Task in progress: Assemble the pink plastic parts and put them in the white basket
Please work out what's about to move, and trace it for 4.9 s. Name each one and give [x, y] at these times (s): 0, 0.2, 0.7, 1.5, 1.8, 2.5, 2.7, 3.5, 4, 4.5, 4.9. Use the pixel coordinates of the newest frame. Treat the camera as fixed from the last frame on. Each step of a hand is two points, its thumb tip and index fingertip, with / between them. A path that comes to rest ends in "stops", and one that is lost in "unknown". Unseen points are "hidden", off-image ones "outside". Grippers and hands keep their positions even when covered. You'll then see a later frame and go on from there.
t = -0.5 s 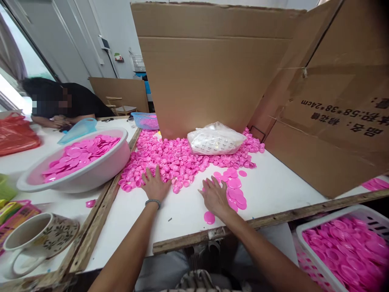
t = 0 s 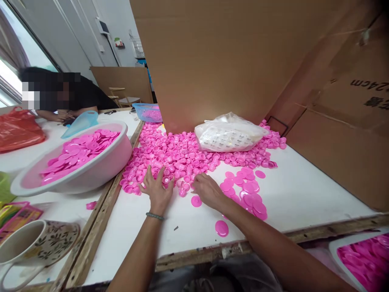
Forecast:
pink plastic disc: [196, 201] [196, 201] [195, 195] [194, 194] [192, 200] [192, 203] [192, 202] [189, 210] [190, 214] [182, 223] [182, 223]
left hand: [173, 178]/[164, 168] [187, 189]/[184, 182] [194, 199]/[192, 190] [197, 197]/[195, 192] [195, 196]/[188, 197] [193, 200]/[188, 200] [190, 200]/[184, 201] [192, 203]/[186, 203] [191, 208]/[185, 205] [191, 212]/[184, 208] [202, 199]/[198, 188]
right hand: [193, 189]/[195, 191] [198, 186]/[199, 191] [201, 193]/[198, 199] [197, 191]/[197, 198] [198, 194]/[190, 187] [190, 212]/[189, 201] [190, 212]/[190, 202] [193, 213]/[190, 201] [189, 219]/[190, 215] [209, 192]/[211, 196] [202, 178]/[206, 183]

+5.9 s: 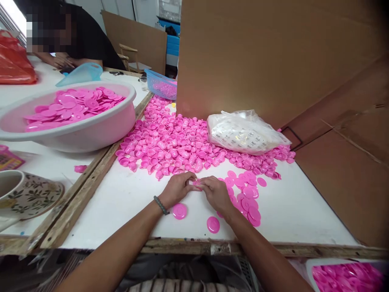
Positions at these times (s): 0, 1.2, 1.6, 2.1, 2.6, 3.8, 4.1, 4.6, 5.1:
pink plastic disc: [198, 184] [194, 191] [193, 193] [193, 193] [183, 218] stops
pink plastic disc: [213, 225] [213, 225] [213, 225] [213, 225] [210, 224] [219, 214] hidden hidden hidden
left hand: [198, 187]/[196, 180] [199, 186]/[190, 182] [197, 190]/[189, 183] [198, 192]/[193, 187] [186, 213]/[190, 215] [195, 196]/[195, 186] [200, 203]/[198, 189] [199, 196]/[197, 186] [198, 197]/[196, 184]
right hand: [200, 183]/[198, 188] [193, 191]/[196, 192] [192, 196]/[189, 189] [194, 196]/[192, 190] [209, 222]/[213, 221] [203, 187]/[203, 184] [208, 190]/[204, 186] [205, 190]/[207, 196] [202, 194]/[194, 193]

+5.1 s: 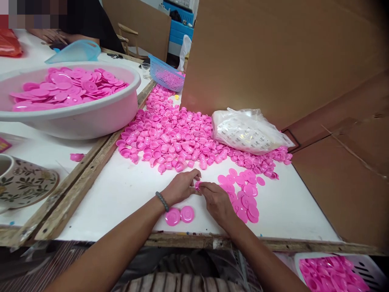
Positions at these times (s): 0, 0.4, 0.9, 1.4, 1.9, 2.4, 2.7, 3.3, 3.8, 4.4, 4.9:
pink plastic disc: [198, 186] [200, 186] [198, 186] [199, 185] [202, 186] [198, 187] [195, 192] [195, 192] [195, 191] [193, 206] [193, 206]
left hand: [202, 192]/[200, 180] [202, 191]/[200, 180] [203, 191]/[200, 180] [198, 187]/[200, 181] [203, 189]/[201, 180] [203, 187]/[196, 182] [199, 186]/[193, 180] [202, 191]/[195, 181] [200, 190]/[194, 183] [204, 197]/[198, 199] [202, 190]/[198, 177]
right hand: [206, 190]/[197, 189] [209, 186]/[201, 186] [208, 187]/[200, 189] [209, 189]/[199, 189] [208, 186]/[203, 185] [202, 188]/[199, 178] [197, 191]/[192, 186] [193, 197]/[194, 192] [194, 196]/[195, 192] [226, 180]/[222, 187] [208, 170]/[204, 167]

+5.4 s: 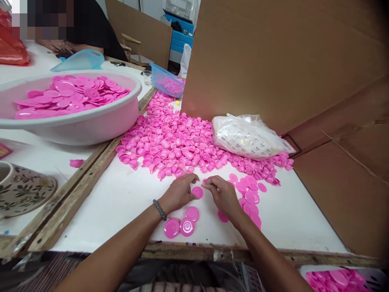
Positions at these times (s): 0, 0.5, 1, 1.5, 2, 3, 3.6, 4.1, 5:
pink plastic disc: [197, 192] [194, 190] [198, 193] [196, 194] [198, 194] [198, 196] [181, 208] stops
pink plastic disc: hidden hidden hidden hidden hidden hidden [224, 197] [207, 187] [200, 191]
left hand: [198, 197]/[198, 183] [197, 197]/[199, 181] [201, 196]/[196, 187] [202, 191]/[193, 185] [200, 194]/[194, 186] [201, 192]/[193, 187] [204, 206]/[200, 208] [204, 197]/[199, 194] [198, 194]/[199, 185]
right hand: [207, 184]/[206, 189] [203, 194]/[197, 198] [204, 188]/[201, 180] [198, 197]/[195, 191] [195, 200]/[197, 191] [193, 202]/[193, 195] [222, 198]/[221, 192] [215, 184]/[208, 180] [213, 190]/[208, 193]

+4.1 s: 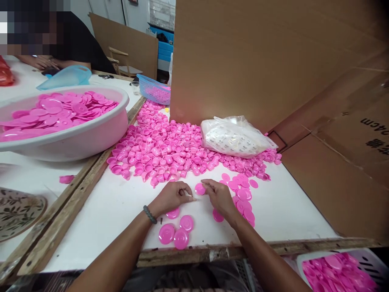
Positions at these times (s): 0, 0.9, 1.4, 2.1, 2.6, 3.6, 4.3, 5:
pink plastic disc: [200, 189] [192, 194] [187, 193] [191, 195] [190, 195] [193, 199] [178, 211] [178, 211]
pink plastic disc: hidden hidden hidden hidden hidden hidden [196, 189] [186, 192]
left hand: [197, 199]/[193, 198] [192, 198]/[192, 188] [194, 197]/[192, 189] [194, 190]/[188, 188] [192, 197]/[186, 189] [193, 199]/[189, 193] [197, 217]/[194, 217] [188, 203]/[182, 193]
right hand: [207, 186]/[201, 183] [206, 191]/[202, 195] [199, 196]/[190, 198] [193, 198]/[190, 188] [193, 196]/[192, 198] [187, 203]/[197, 204] [195, 192]/[195, 193] [197, 186]/[197, 193]

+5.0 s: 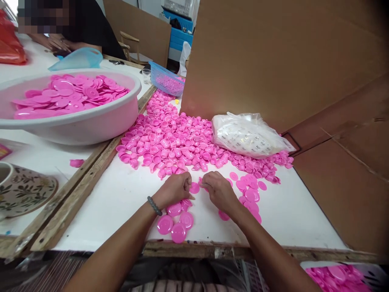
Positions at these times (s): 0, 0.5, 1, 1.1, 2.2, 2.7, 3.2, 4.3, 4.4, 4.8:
pink plastic disc: [194, 187] [192, 187] [191, 188] [191, 189] [196, 189] [198, 188] [196, 190] [191, 205] stops
left hand: [195, 198]/[189, 188] [195, 194]/[189, 185] [194, 193]/[190, 186] [193, 194]/[190, 186] [200, 189]/[192, 182] [198, 187]/[190, 181] [195, 191]/[192, 183] [206, 197]/[203, 197] [206, 197]/[204, 197] [202, 192]/[200, 196]
right hand: [205, 182]/[205, 189] [202, 189]/[197, 196] [200, 190]/[196, 196] [200, 190]/[195, 196] [199, 190]/[197, 193] [196, 192]/[199, 189] [194, 195]/[197, 194] [207, 172]/[204, 169] [206, 171]/[205, 169] [211, 185]/[207, 190]

